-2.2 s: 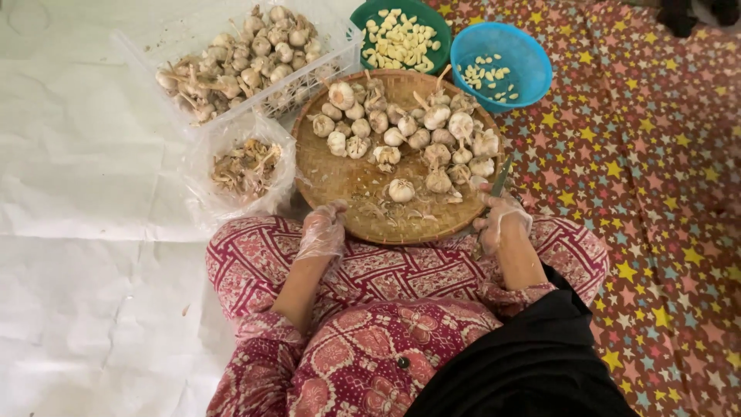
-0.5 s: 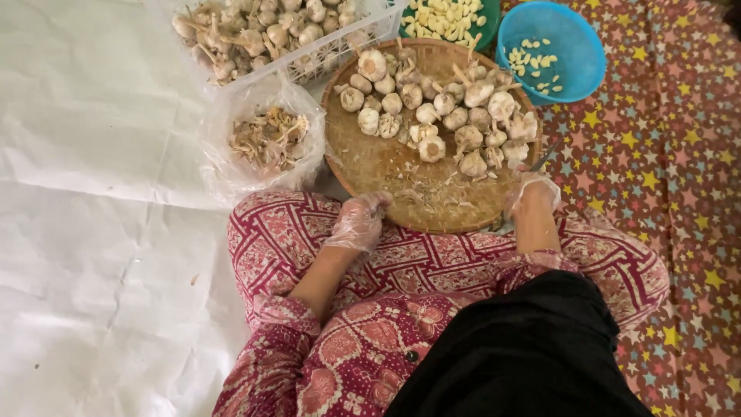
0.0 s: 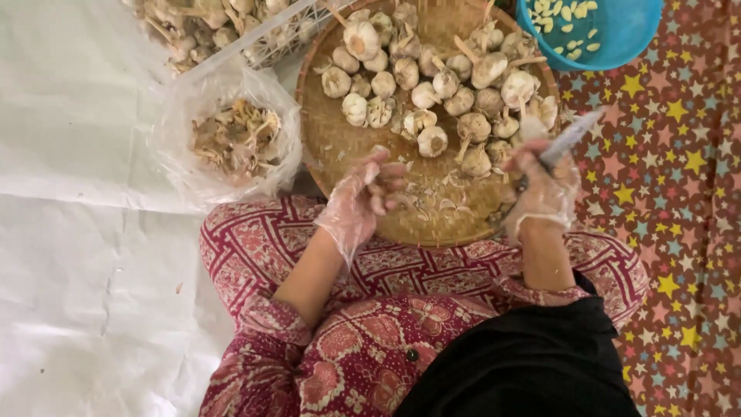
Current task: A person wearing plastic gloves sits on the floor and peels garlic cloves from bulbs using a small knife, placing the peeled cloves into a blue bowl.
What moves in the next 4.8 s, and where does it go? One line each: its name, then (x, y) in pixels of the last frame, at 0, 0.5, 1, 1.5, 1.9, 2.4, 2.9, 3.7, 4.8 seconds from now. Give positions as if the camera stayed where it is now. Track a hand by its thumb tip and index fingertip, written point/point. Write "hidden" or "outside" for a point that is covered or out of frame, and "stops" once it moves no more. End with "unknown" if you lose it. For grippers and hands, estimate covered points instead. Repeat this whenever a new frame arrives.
small knife: (550, 155) (490, 166) (439, 176) (439, 181) (439, 186) (418, 198) (414, 197) (459, 176) (455, 176)
garlic clove: hidden hidden hidden (370, 181) (374, 174) (396, 190) (395, 192) (410, 186) (410, 178)
left hand: (375, 165)/(386, 154) (345, 166)/(384, 154) (395, 204)/(391, 170) (377, 193)/(375, 173) (376, 176)/(376, 169) (394, 178)/(401, 177) (401, 179)/(410, 180) (406, 194)/(412, 170) (408, 196)/(398, 162)
right hand: (520, 153)/(531, 143) (388, 210)/(394, 187) (422, 189)/(424, 177) (435, 198)/(430, 186) (427, 202)/(431, 188) (413, 210)/(414, 159) (407, 212)/(404, 167) (453, 196)/(456, 146) (455, 192)/(446, 163)

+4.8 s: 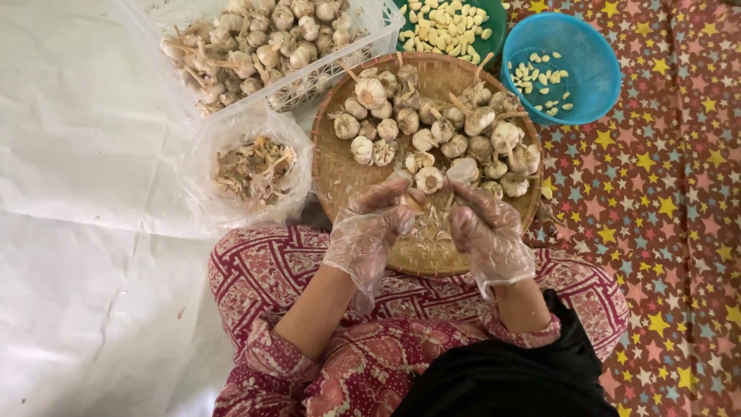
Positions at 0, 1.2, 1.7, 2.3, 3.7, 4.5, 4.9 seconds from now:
small knife: (456, 197) (426, 216) (424, 224) (421, 205) (436, 186) (393, 193) (415, 190)
left hand: (410, 215)/(402, 183) (413, 215)/(400, 181) (409, 224)/(402, 195) (404, 214)/(395, 184) (419, 234)/(412, 197) (382, 220)/(371, 201) (388, 217)/(380, 198)
right hand: (456, 212)/(448, 184) (432, 231)/(431, 186) (433, 244)/(421, 199) (435, 221)/(425, 194) (416, 201)/(421, 201) (385, 208)/(386, 181) (397, 204)/(405, 195)

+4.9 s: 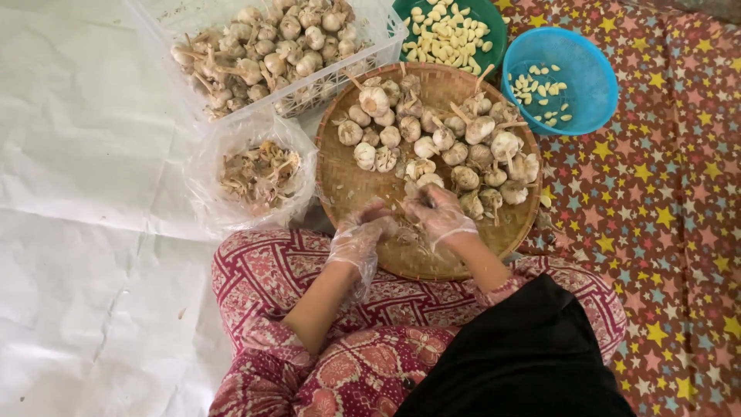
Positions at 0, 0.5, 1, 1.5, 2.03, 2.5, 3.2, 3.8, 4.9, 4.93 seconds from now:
small knife: (419, 197) (437, 212) (418, 218) (427, 207) (427, 216) (442, 212) (419, 226) (420, 235) (420, 222) (422, 221)
left hand: (392, 223)/(384, 205) (400, 207)/(396, 199) (403, 209)/(397, 201) (407, 213)/(403, 203) (405, 213)/(398, 198) (405, 214)/(398, 193) (411, 225)/(401, 194) (410, 236)/(400, 206) (403, 224)/(391, 197) (403, 224)/(392, 197)
right hand: (401, 210)/(410, 201) (448, 204)/(421, 193) (423, 228)/(410, 205) (434, 217)/(425, 208) (435, 218)/(423, 204) (439, 217)/(429, 180) (425, 241)/(414, 205) (429, 249)/(415, 214) (433, 236)/(417, 210) (434, 235)/(418, 208)

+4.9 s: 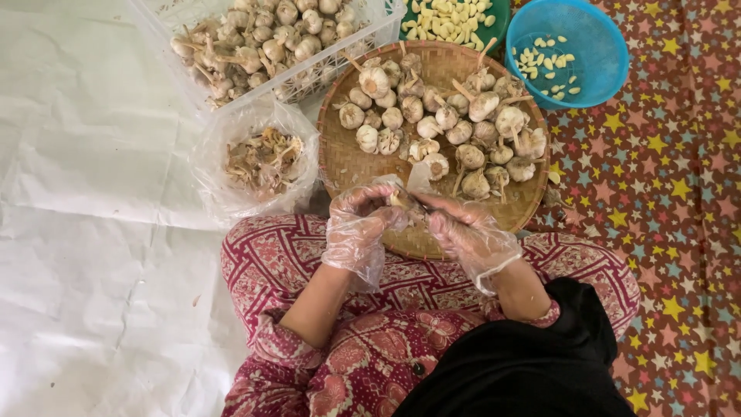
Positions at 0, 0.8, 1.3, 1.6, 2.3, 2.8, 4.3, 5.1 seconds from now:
small knife: (421, 207) (429, 188) (432, 187) (445, 175) (442, 177) (436, 186) (455, 177) (421, 198)
garlic clove: (397, 199) (401, 188) (418, 167) (423, 166) (422, 160) (410, 174) (417, 180) (421, 188)
left hand: (403, 211)/(391, 185) (398, 197)/(388, 174) (416, 179)/(407, 158) (419, 173)/(411, 151) (430, 183)/(405, 142) (416, 181)/(408, 161) (423, 195)/(414, 166) (419, 193)/(414, 184)
right hand: (434, 221)/(417, 195) (437, 201)/(423, 175) (442, 203)/(431, 163) (462, 186)/(441, 158) (451, 190)/(441, 158) (452, 208)/(429, 175) (461, 187)/(457, 156) (425, 213)/(428, 191)

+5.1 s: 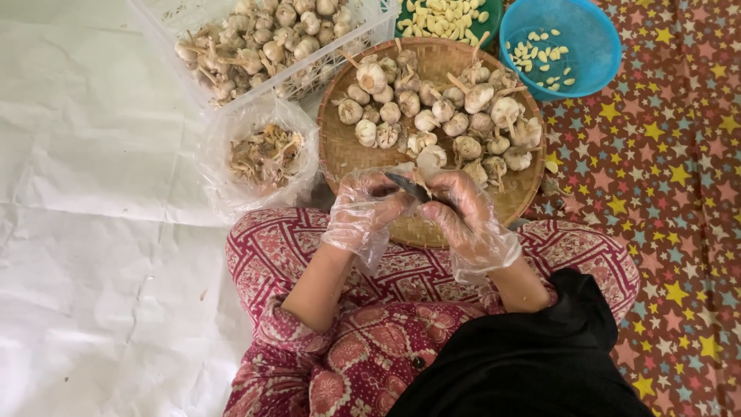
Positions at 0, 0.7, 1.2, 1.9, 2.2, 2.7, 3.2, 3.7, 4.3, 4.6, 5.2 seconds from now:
small knife: (416, 191) (433, 175) (438, 176) (448, 175) (441, 199) (456, 176) (407, 185) (412, 187) (412, 178) (425, 183) (453, 170)
garlic clove: (416, 181) (412, 179) (417, 179) (410, 178) (411, 177) (386, 167) (397, 168) (400, 170) (400, 172) (405, 177) (405, 175)
left hand: (414, 186)/(410, 177) (417, 186)/(411, 167) (421, 193)/(412, 164) (415, 188)/(411, 164) (415, 185)/(409, 169) (381, 169)/(383, 156) (389, 177)/(386, 168) (394, 176)/(385, 179) (395, 177)/(388, 170) (399, 182)/(395, 165) (408, 189)/(396, 165)
right hand: (420, 205)/(423, 184) (445, 189)/(434, 174) (448, 191)/(434, 171) (458, 188)/(441, 172) (452, 208)/(442, 184) (446, 185)/(451, 144) (414, 207)/(408, 170) (418, 199)/(412, 160) (423, 199)/(418, 173) (437, 194)/(422, 167) (464, 192)/(448, 160)

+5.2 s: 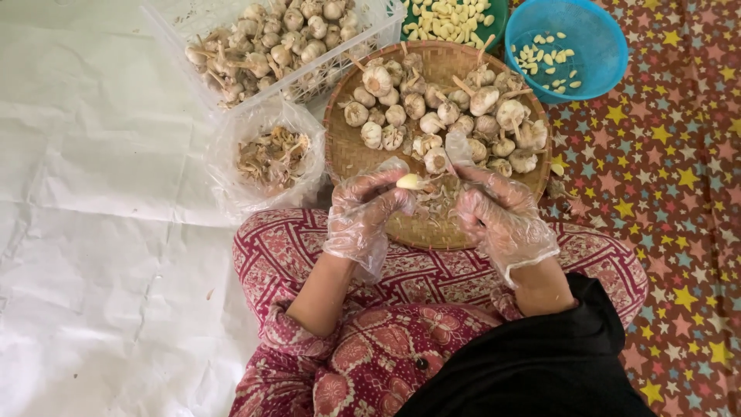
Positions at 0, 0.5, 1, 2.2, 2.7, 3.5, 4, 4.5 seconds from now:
small knife: (456, 176) (420, 195) (455, 172) (423, 197) (438, 187) (460, 176) (423, 201) (435, 181)
garlic clove: (410, 182) (413, 175) (400, 170) (406, 182) (409, 182) stops
left hand: (412, 195)/(401, 172) (410, 188)/(401, 169) (395, 182)/(384, 162) (408, 189)/(395, 178) (408, 190)/(395, 177) (409, 190)/(394, 173) (409, 194)/(398, 179) (408, 189)/(395, 173)
right hand: (468, 198)/(452, 166) (427, 212)/(423, 161) (460, 187)/(453, 151) (434, 212)/(420, 174) (445, 213)/(430, 167) (466, 191)/(452, 159) (430, 215)/(427, 170) (447, 205)/(435, 167)

